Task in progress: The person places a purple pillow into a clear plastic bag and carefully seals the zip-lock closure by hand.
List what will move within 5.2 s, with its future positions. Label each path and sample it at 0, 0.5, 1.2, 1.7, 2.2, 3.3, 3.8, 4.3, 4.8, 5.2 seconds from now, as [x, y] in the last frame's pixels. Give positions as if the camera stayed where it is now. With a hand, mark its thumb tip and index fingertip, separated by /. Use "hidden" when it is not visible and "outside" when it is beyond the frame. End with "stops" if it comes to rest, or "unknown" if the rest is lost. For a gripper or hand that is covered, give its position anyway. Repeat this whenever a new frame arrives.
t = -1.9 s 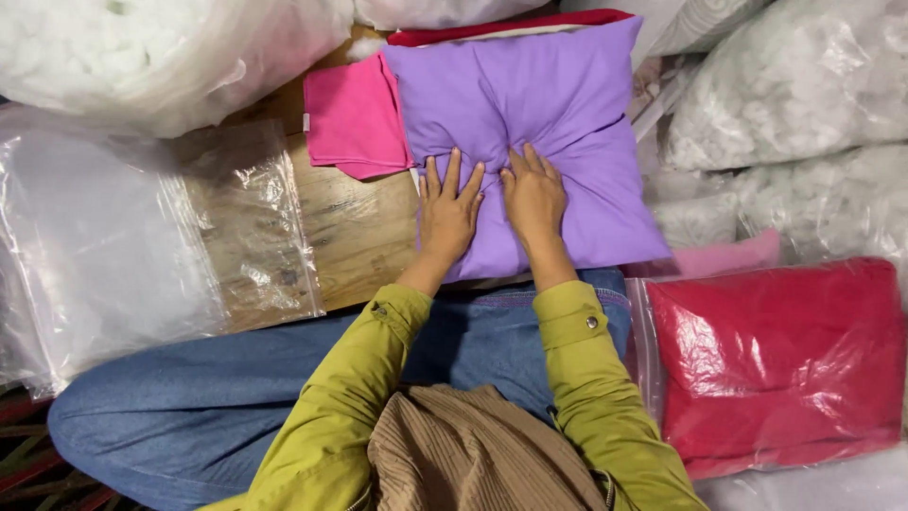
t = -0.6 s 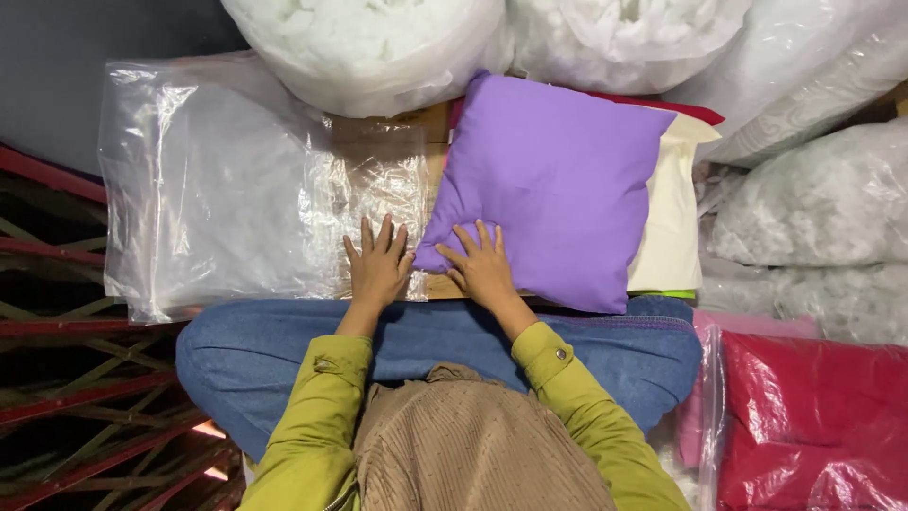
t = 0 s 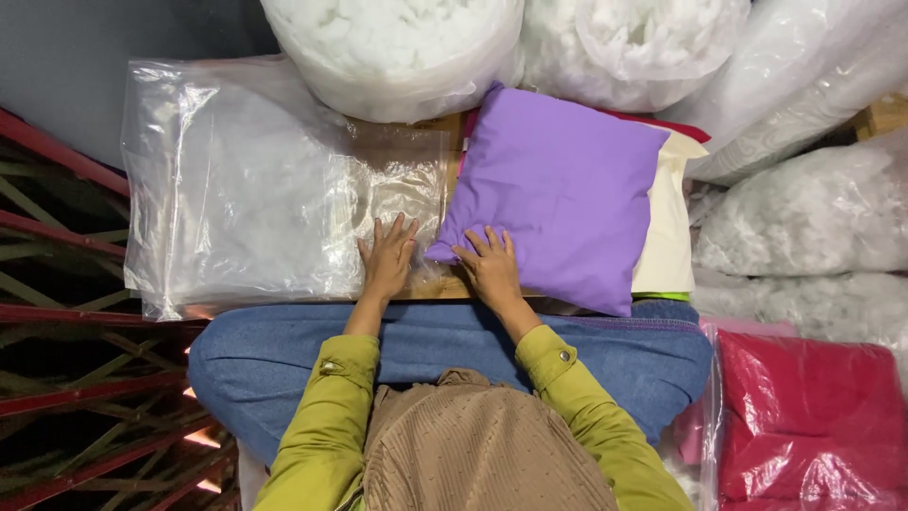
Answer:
purple pillow: [553, 199] [543, 197] [551, 203] [535, 208] [525, 214] [519, 215] [498, 204] [496, 216] stops
clear plastic zip-lock bag: [362, 207] [369, 199] [367, 200] [366, 199] [356, 202] [362, 202] [350, 192] [359, 187] [365, 190] [353, 200]
left hand: [412, 242]/[419, 221] [425, 221]/[431, 205] [441, 227]/[447, 210] [430, 217]/[427, 174] [426, 218]/[426, 170] [433, 248]/[449, 236] [440, 196]/[420, 164] [431, 178]/[429, 178] [436, 191]/[429, 188] [425, 237]/[417, 221]
right hand: [458, 260]/[453, 248] [455, 245]/[447, 233] [500, 167]/[515, 126] [495, 182]/[479, 178] [474, 209]/[455, 205] [456, 258]/[452, 250] [474, 134]/[479, 118] [463, 173]/[465, 168] [468, 203]/[473, 178] [465, 298]/[455, 253]

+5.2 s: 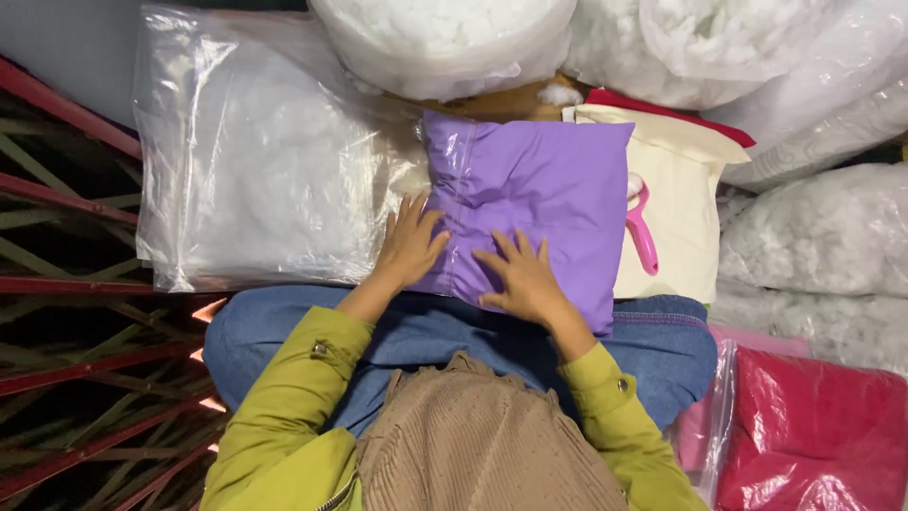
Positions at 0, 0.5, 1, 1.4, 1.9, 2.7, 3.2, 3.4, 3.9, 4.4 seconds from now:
purple pillow: [521, 220] [519, 209] [511, 199] [507, 216] [502, 227] [498, 225] [495, 220] [498, 216] [494, 206] [486, 205]
clear plastic zip-lock bag: [380, 192] [384, 186] [392, 169] [383, 182] [385, 188] [402, 169] [396, 167] [398, 168] [404, 173] [400, 161]
left hand: [447, 234]/[441, 216] [461, 250]/[458, 253] [481, 242]/[471, 242] [468, 171]/[454, 163] [473, 159]/[469, 154] [449, 196]/[438, 173] [446, 243]/[444, 211] [461, 264]/[455, 221] [473, 234]/[487, 207] [469, 213]/[461, 186]
right hand: [482, 302]/[477, 254] [516, 264]/[497, 223] [479, 274]/[468, 247] [503, 143]/[522, 116] [502, 182]/[506, 178] [487, 224]/[494, 197] [472, 269]/[476, 234] [482, 309]/[464, 269] [483, 266]/[479, 239] [488, 247]/[479, 231]

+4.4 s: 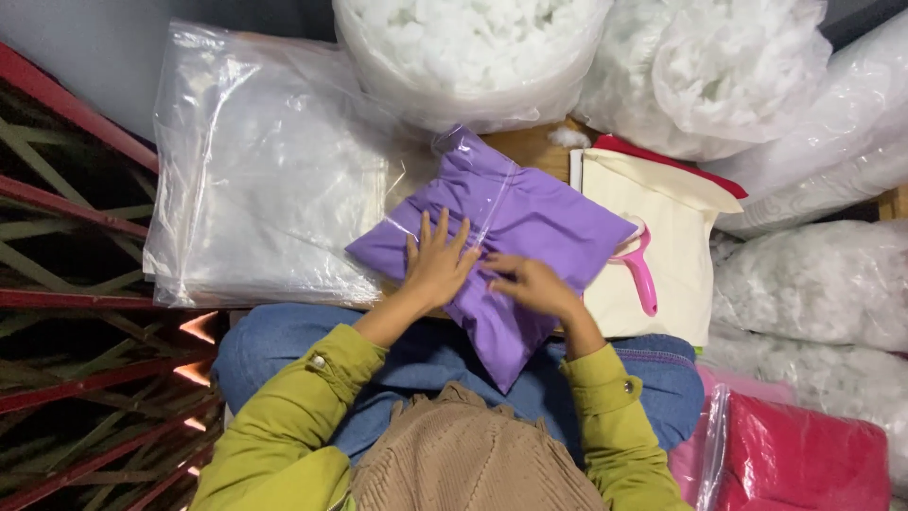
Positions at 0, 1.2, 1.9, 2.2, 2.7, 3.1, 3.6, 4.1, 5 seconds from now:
purple pillow: [491, 244] [467, 267] [476, 257] [476, 235] [469, 233] [463, 252] [453, 253] stops
clear plastic zip-lock bag: [409, 196] [392, 201] [401, 202] [398, 194] [389, 192] [389, 194] [388, 199] [385, 192] [381, 193]
left hand: [474, 251]/[467, 222] [496, 213]/[504, 196] [459, 263]/[451, 225] [449, 273]/[453, 240] [458, 262]/[471, 231] [466, 226]/[459, 192] [468, 205]/[464, 171] [459, 225]/[449, 192] [463, 255]/[449, 214]
right hand: [492, 286]/[482, 269] [515, 228]/[525, 217] [464, 353]/[468, 290] [502, 296]/[483, 265] [501, 288]/[487, 256] [495, 247]/[501, 222] [457, 257]/[460, 235] [474, 251]/[479, 218] [457, 283]/[472, 231]

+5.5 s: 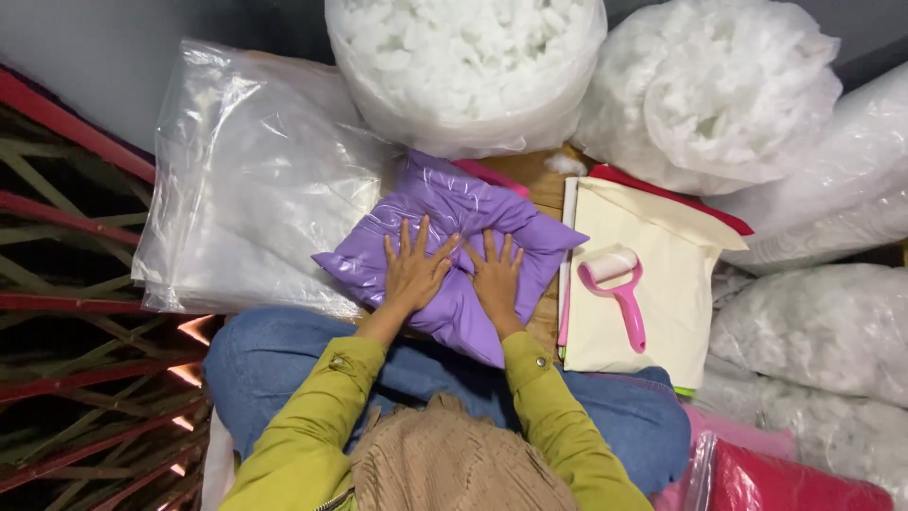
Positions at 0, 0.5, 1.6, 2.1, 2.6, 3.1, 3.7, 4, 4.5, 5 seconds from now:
purple pillow: [451, 255] [453, 283] [445, 268] [445, 262] [441, 263] [433, 240] [432, 275] [403, 278] [395, 275] [441, 309]
clear plastic zip-lock bag: [390, 199] [387, 189] [369, 207] [365, 211] [359, 206] [363, 201] [367, 205] [350, 212] [323, 200] [376, 215]
left hand: [448, 260]/[456, 238] [456, 273]/[463, 249] [405, 266]/[395, 235] [398, 291]/[350, 263] [403, 259]/[368, 219] [412, 263]/[400, 231] [443, 258]/[441, 225] [442, 246]/[448, 215] [450, 257]/[446, 224] [402, 267]/[385, 236]
right hand: [467, 275]/[463, 243] [470, 325]/[471, 281] [444, 270]/[451, 234] [468, 320]/[446, 294] [470, 319]/[443, 284] [400, 307]/[399, 281] [446, 294]/[452, 244] [416, 316]/[416, 271] [420, 284]/[426, 272] [446, 334]/[458, 298]

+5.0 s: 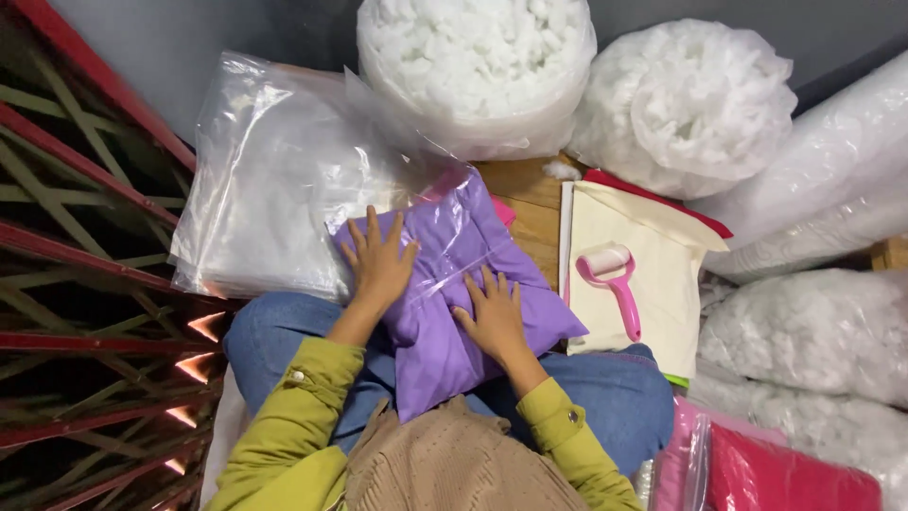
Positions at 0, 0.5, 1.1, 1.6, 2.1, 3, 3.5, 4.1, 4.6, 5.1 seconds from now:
purple pillow: [451, 287] [438, 273] [443, 283] [442, 281] [437, 271] [447, 261] [441, 267] [426, 260] [426, 260] [423, 284]
clear plastic zip-lock bag: [394, 196] [383, 198] [393, 206] [394, 204] [394, 208] [398, 200] [387, 187] [381, 191] [376, 188] [378, 201]
left hand: [416, 245]/[401, 217] [437, 271]/[424, 238] [453, 271]/[464, 238] [451, 274]/[461, 241] [453, 274]/[462, 241] [428, 289]/[417, 252] [407, 256]/[396, 233] [403, 262]/[373, 235] [423, 281]/[406, 241] [398, 256]/[366, 228]
right hand: [455, 310]/[467, 278] [424, 295]/[423, 260] [432, 312]/[443, 271] [431, 304]/[437, 264] [429, 298]/[438, 270] [428, 330]/[425, 299] [441, 319]/[439, 299] [403, 270]/[395, 241] [411, 282]/[406, 235] [399, 282]/[390, 239]

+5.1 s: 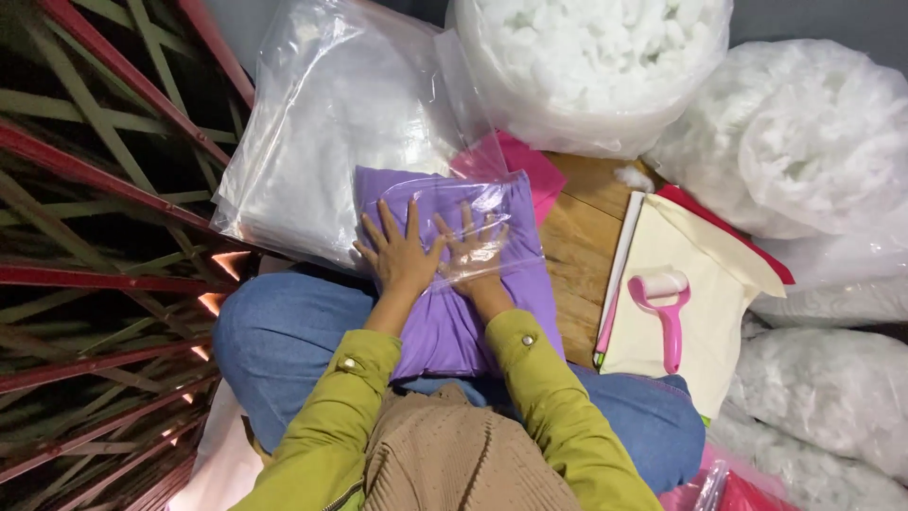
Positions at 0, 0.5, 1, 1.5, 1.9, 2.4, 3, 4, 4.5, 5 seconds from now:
purple pillow: [460, 273] [448, 249] [458, 266] [461, 250] [457, 263] [457, 223] [460, 233] [451, 202] [437, 174] [437, 182]
clear plastic zip-lock bag: [433, 177] [430, 164] [435, 168] [437, 161] [431, 177] [438, 172] [432, 167] [422, 151] stops
left hand: [442, 239]/[414, 203] [443, 252]/[413, 207] [448, 254]/[415, 209] [450, 256]/[422, 206] [441, 238]/[411, 200] [440, 240]/[412, 193] [447, 226]/[408, 183] [441, 210]/[399, 170] [450, 231]/[400, 173] [447, 220]/[396, 175]
right hand: [435, 264]/[435, 218] [424, 216]/[435, 176] [434, 231]/[486, 181] [447, 199]/[469, 157] [433, 290]/[441, 249] [425, 239]/[430, 202] [442, 263]/[455, 217] [456, 256]/[456, 231] [423, 241]/[419, 210] [443, 239]/[445, 210]

